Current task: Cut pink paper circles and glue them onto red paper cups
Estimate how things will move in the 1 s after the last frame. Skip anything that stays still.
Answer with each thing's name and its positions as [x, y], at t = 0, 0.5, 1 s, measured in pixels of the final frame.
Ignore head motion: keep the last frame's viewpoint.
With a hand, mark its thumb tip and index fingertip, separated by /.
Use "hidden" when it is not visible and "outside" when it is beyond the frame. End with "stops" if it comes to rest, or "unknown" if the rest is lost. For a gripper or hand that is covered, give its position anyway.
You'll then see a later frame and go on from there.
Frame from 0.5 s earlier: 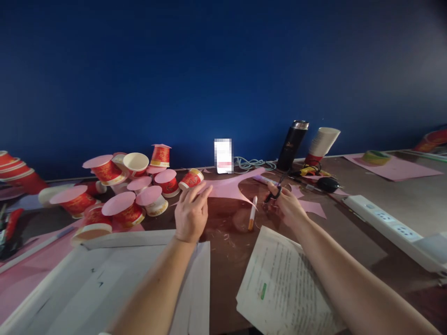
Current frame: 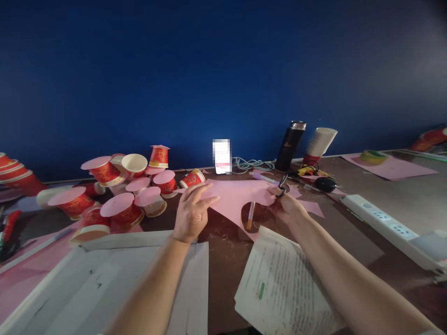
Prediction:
left hand: [202, 200]/[218, 197] [262, 227]/[263, 238] [262, 230]/[247, 214]
right hand: [267, 189]/[273, 187] [257, 190]/[261, 191] [258, 192]/[260, 189]

